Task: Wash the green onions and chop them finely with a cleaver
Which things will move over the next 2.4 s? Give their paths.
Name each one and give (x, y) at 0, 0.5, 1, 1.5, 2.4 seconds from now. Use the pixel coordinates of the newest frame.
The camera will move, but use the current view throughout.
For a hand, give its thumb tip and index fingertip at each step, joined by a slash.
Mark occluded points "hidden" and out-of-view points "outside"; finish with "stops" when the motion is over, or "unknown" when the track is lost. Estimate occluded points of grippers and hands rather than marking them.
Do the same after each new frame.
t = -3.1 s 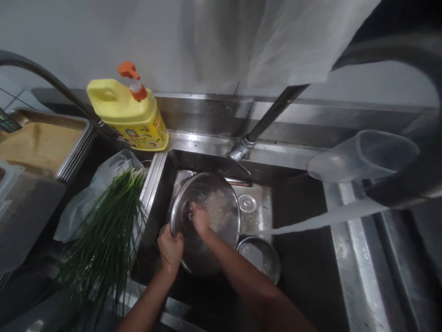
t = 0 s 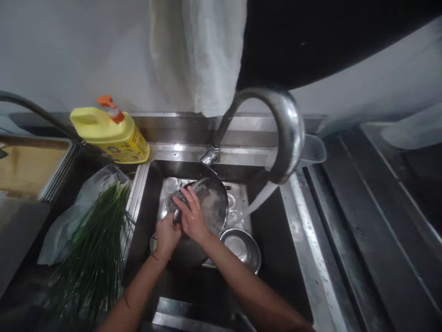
large stainless steel bowl: (199, 218) (212, 231) (213, 241) (220, 242) (215, 244)
steel wool scourer: (180, 198) (249, 201) (247, 207) (246, 198) (250, 204)
left hand: (175, 222)/(178, 221) (196, 243)/(196, 247) (199, 244)/(201, 242) (201, 247)/(201, 247) (193, 248)/(194, 249)
right hand: (186, 212)/(176, 199) (249, 204)/(245, 198) (253, 213)/(248, 202) (247, 205)/(241, 194) (249, 213)/(242, 200)

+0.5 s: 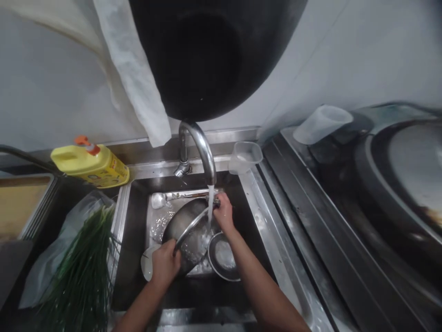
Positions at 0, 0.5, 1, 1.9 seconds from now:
large stainless steel bowl: (189, 234) (190, 243) (195, 242) (192, 245)
right hand: (217, 205)/(213, 200) (223, 212)/(217, 203) (215, 206)/(209, 198) (216, 212)/(210, 203)

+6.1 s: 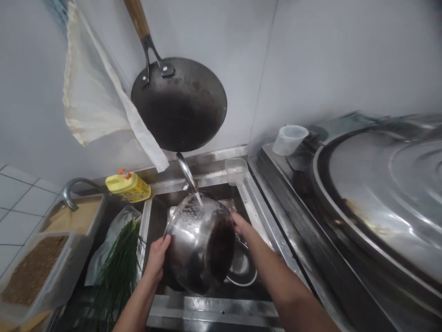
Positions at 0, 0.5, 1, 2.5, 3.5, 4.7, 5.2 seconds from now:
large stainless steel bowl: (200, 243) (190, 252) (208, 255) (199, 249) (205, 255) (196, 256) (195, 255)
steel wool scourer: hidden hidden hidden hidden hidden (193, 269) (178, 253)
left hand: (170, 235)/(174, 240) (157, 246)/(163, 246) (176, 226)/(183, 226) (163, 266)/(162, 267) (168, 286)/(168, 289) (173, 299)/(172, 300) (170, 286)/(170, 290)

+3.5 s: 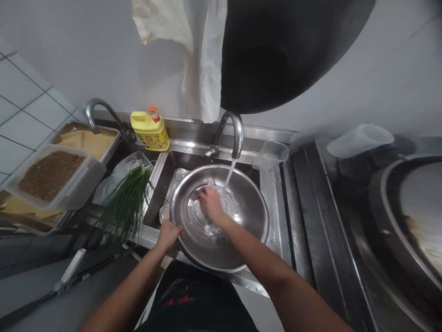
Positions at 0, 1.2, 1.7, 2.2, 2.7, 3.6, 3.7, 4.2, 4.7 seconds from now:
large stainless steel bowl: (220, 217) (210, 214) (211, 213) (213, 214) (213, 220) (214, 218) (214, 219) (195, 200) (186, 197)
steel wool scourer: hidden (199, 223) (190, 207) (221, 236) (216, 193) (193, 226) (190, 230) (221, 196) hidden
left hand: (179, 228)/(179, 230) (181, 238)/(181, 238) (182, 228)/(181, 231) (184, 231)/(183, 234) (182, 237)/(182, 240) (185, 236)/(185, 240) (186, 235)/(186, 239) (169, 213)/(169, 212) (160, 187)/(167, 174)

